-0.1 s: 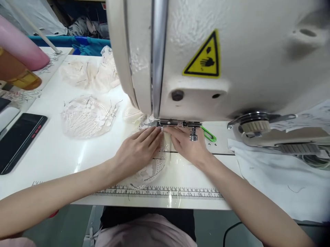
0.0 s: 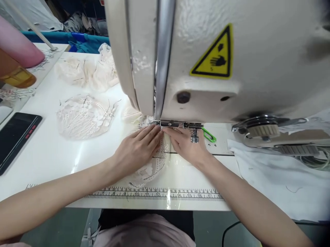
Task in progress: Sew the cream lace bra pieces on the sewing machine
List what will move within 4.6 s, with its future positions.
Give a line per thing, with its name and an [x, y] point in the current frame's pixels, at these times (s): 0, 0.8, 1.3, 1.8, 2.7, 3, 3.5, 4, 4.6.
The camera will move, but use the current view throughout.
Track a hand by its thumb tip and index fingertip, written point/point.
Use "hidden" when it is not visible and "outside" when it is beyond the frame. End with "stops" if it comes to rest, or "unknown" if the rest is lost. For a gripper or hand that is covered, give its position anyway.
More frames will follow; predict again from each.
cream lace bra cup piece: [147, 156] [147, 153] [144, 151] [146, 138] [145, 134] [144, 132] [145, 132] [142, 129] [140, 127]
left hand: [160, 145]/[165, 134] [158, 139]/[163, 129] [158, 144]/[163, 135] [132, 159]/[140, 156] [150, 147]/[152, 146] [149, 148]/[155, 143] [153, 147]/[159, 140] [152, 146]/[155, 142] [142, 139]/[150, 137]
right hand: [168, 131]/[161, 129] [166, 132]/[158, 125] [173, 135]/[164, 137] [164, 152]/[161, 149] [162, 148]/[159, 150] [164, 145]/[159, 148] [167, 142]/[162, 144] [164, 144]/[159, 146] [160, 142]/[156, 144]

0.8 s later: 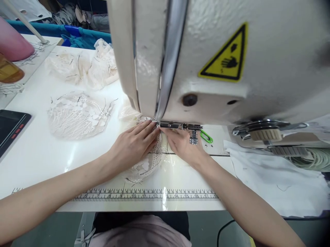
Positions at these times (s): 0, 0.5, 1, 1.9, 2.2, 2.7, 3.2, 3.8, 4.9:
cream lace bra cup piece: [144, 154] [142, 152] [144, 139] [143, 134] [142, 133] [143, 132] [140, 130] [137, 128] [139, 125]
left hand: [156, 140]/[161, 130] [156, 145]/[161, 136] [130, 161]/[138, 157] [148, 148]/[150, 147] [147, 149]/[153, 143] [151, 148]/[157, 141] [150, 147]/[153, 143] [139, 140]/[148, 137] [151, 143]/[158, 132]
right hand: [164, 132]/[156, 125] [171, 136]/[162, 137] [162, 153]/[159, 150] [161, 149]/[157, 151] [162, 146]/[157, 149] [166, 143]/[160, 145] [162, 145]/[156, 147] [158, 143]/[153, 145] [166, 132]/[162, 135]

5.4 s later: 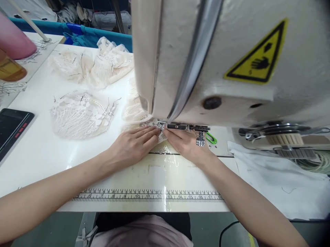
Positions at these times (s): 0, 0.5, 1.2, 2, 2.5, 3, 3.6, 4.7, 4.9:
cream lace bra cup piece: [141, 123] [140, 120] [139, 113] [138, 113] [139, 112] [138, 112] [138, 110] [137, 108] [137, 108]
left hand: [154, 141]/[159, 137] [148, 138]/[154, 136] [150, 137]/[156, 131] [154, 140]/[160, 131] [155, 141]/[163, 136] [151, 138]/[155, 136] [150, 138]/[157, 132] [156, 140]/[159, 130] [155, 139]/[160, 129]
right hand: [169, 133]/[163, 134] [166, 136]/[158, 135] [165, 139]/[159, 142] [168, 137]/[162, 137] [170, 133]/[167, 132] unknown

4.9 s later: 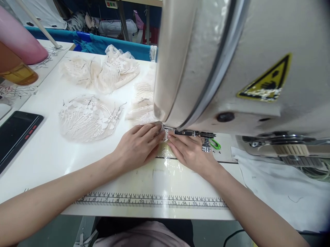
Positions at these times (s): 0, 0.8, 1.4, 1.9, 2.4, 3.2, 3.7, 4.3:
cream lace bra cup piece: [90, 118] [90, 118] [90, 118] [90, 118] [90, 118] [151, 159] [151, 162] [150, 148]
left hand: [160, 143]/[165, 134] [160, 142]/[163, 134] [159, 141]/[162, 130] [160, 137]/[160, 128] [123, 113]/[124, 103] [165, 175]/[166, 167] [163, 157]/[166, 142] [161, 147]/[167, 134]
right hand: [171, 144]/[167, 138] [165, 145]/[163, 137] [168, 142]/[165, 133] [175, 135]/[170, 131] [180, 135]/[173, 134] [178, 134]/[172, 130] [179, 142]/[167, 144] [174, 139]/[165, 140]

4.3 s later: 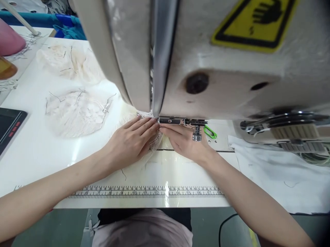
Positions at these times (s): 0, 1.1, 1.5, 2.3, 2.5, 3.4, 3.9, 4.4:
cream lace bra cup piece: [142, 141] [141, 137] [140, 126] [146, 128] [145, 129] [145, 130] [146, 128] [143, 129]
left hand: [152, 138]/[159, 125] [142, 162]/[151, 142] [115, 152]/[127, 143] [143, 134]/[156, 129] [144, 138]/[158, 128] [146, 139]/[157, 126] [148, 136]/[158, 125] [135, 135]/[154, 129]
right hand: [166, 130]/[157, 131] [171, 129]/[161, 132] [165, 136]/[156, 137] [161, 138]/[152, 143] [162, 139]/[151, 143] [166, 133]/[157, 136] [167, 130]/[161, 133] [163, 134]/[154, 135]

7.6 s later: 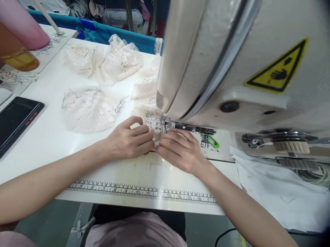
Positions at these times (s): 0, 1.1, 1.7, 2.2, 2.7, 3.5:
cream lace bra cup piece: [150, 123] [151, 131] [152, 131] [152, 129] [150, 124] [148, 120]
left hand: [154, 141]/[147, 144] [151, 143]/[165, 133] [153, 144]/[166, 131] [154, 143]/[166, 131] [157, 144]/[167, 137] [152, 135]/[156, 135]
right hand: [163, 145]/[160, 150] [157, 150]/[157, 152] [166, 146]/[162, 150] [174, 139]/[170, 146] [175, 138]/[169, 140] [173, 138]/[163, 140]

